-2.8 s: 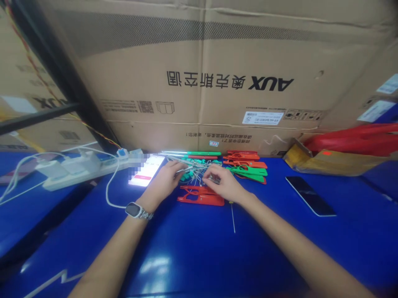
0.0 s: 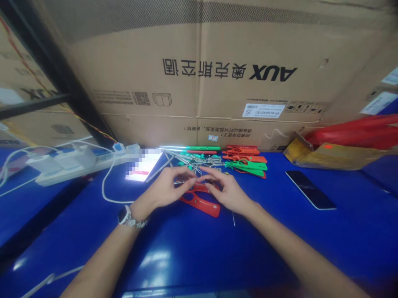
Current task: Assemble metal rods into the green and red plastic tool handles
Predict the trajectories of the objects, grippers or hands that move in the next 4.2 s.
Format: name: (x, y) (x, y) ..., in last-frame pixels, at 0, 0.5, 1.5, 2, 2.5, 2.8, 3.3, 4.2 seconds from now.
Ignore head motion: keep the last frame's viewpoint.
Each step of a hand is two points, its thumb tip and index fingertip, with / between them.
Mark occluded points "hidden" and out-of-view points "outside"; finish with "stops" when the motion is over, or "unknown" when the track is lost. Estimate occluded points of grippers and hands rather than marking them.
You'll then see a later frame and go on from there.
red plastic handle half, open side up: (199, 187) (199, 187) (203, 188) (207, 187) (206, 186) (206, 186) (209, 186) (204, 187)
left hand: (196, 179)/(198, 180) (194, 174)/(193, 178) (201, 183)/(203, 182) (198, 188)/(199, 188) (196, 185)/(196, 186) (197, 187)/(199, 188) (199, 190)/(201, 190) (197, 177)/(197, 179)
right hand: (208, 185)/(198, 167) (206, 182)/(204, 175) (208, 183)/(206, 180) (215, 205)/(217, 209) (215, 203)/(216, 205) (216, 201)/(215, 203) (217, 202)/(218, 202) (205, 174)/(208, 175)

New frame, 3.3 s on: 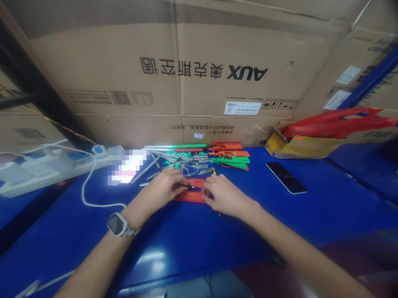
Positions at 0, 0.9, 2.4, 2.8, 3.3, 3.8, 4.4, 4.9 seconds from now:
red plastic handle half, open side up: (195, 182) (189, 184) (189, 184) (189, 184) (189, 184) (189, 184) (186, 185) (186, 187)
red plastic handle half, smooth side up: (192, 197) (179, 197) stops
silver metal tube: hidden (176, 176) (172, 182) (173, 182) (172, 179) (173, 180) (168, 181) (139, 189)
small metal part with thin wire: hidden (189, 171) (188, 175) (199, 172) (201, 169) (198, 171) (186, 180) (184, 186)
left hand: (185, 186)/(187, 187) (182, 174)/(182, 175) (177, 188)/(177, 175) (167, 187)/(173, 184) (166, 186)/(170, 182) (168, 186)/(172, 182) (168, 183)/(171, 182) (180, 186)/(183, 184)
right hand: (203, 196)/(204, 196) (189, 170)/(192, 172) (190, 174)/(192, 177) (201, 172)/(203, 174) (204, 168)/(204, 170) (198, 171)/(199, 173) (186, 184)/(186, 185) (186, 187)/(186, 188)

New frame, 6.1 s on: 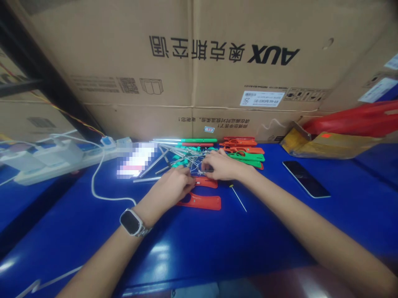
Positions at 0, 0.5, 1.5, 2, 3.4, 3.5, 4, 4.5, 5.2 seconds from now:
red plastic handle half, open side up: (202, 182) (200, 182) (200, 183) (201, 184) (194, 182) stops
silver metal tube: (151, 179) (152, 178) (151, 177) (151, 177) (140, 180) (140, 180) (140, 179) (139, 180) (136, 185)
left hand: (194, 184)/(192, 190) (193, 184)/(190, 191) (193, 185)/(195, 185) (196, 184)/(198, 189) (186, 179)/(186, 177) (186, 179)/(186, 177) (187, 178)/(190, 180) stops
right hand: (207, 174)/(204, 173) (204, 178)/(197, 172) (207, 184)/(201, 183) (206, 184)/(202, 184) (207, 182)/(199, 179) (207, 183)/(199, 179) (206, 183)/(199, 181) (201, 177)/(198, 175) (202, 175)/(199, 174)

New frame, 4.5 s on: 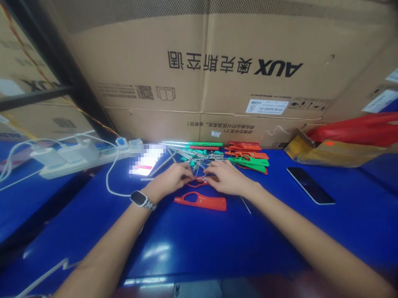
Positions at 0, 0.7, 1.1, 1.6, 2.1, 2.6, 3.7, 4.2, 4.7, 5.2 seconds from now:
left hand: (193, 179)/(196, 183) (193, 179)/(196, 183) (192, 179)/(196, 183) (193, 179)/(196, 183) (193, 179)/(196, 184) (192, 179)/(195, 182) (191, 179)/(194, 182) (192, 180)/(194, 185) (191, 179)/(196, 181) (185, 183)/(193, 186)
right hand: (207, 178)/(204, 177) (208, 177)/(205, 175) (208, 175)/(209, 178) (208, 178)/(210, 181) (212, 179)/(208, 178) (207, 188)/(200, 181) (208, 182)/(207, 186) (201, 178)/(200, 179) (204, 178)/(204, 182) (203, 177)/(204, 182)

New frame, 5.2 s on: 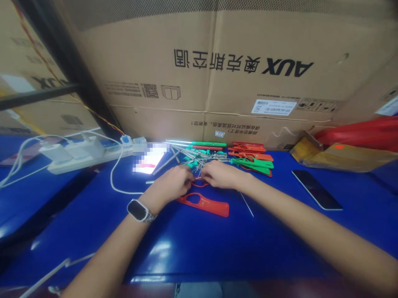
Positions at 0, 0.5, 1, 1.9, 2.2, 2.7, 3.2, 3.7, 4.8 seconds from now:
red plastic handle half, open side up: (200, 181) (199, 180) (199, 180) (200, 179) (200, 179) (203, 180) (203, 180) (198, 179) (210, 180)
silver metal tube: (151, 182) (150, 183) hidden hidden hidden (155, 183) hidden hidden (163, 181)
left hand: (188, 183)/(196, 186) (190, 176)/(193, 180) (190, 178)/(194, 181) (189, 180)/(193, 183) (189, 180)/(193, 183) (198, 176)/(199, 180) (191, 164)/(196, 165) (186, 178)/(190, 178) (206, 177)/(212, 180)
right hand: (206, 177)/(207, 182) (207, 177)/(207, 182) (205, 176)/(206, 180) (204, 177)/(207, 182) (205, 177)/(206, 180) (206, 177)/(204, 177) (213, 181)/(214, 183) (204, 176)/(198, 172) (217, 180)/(214, 181)

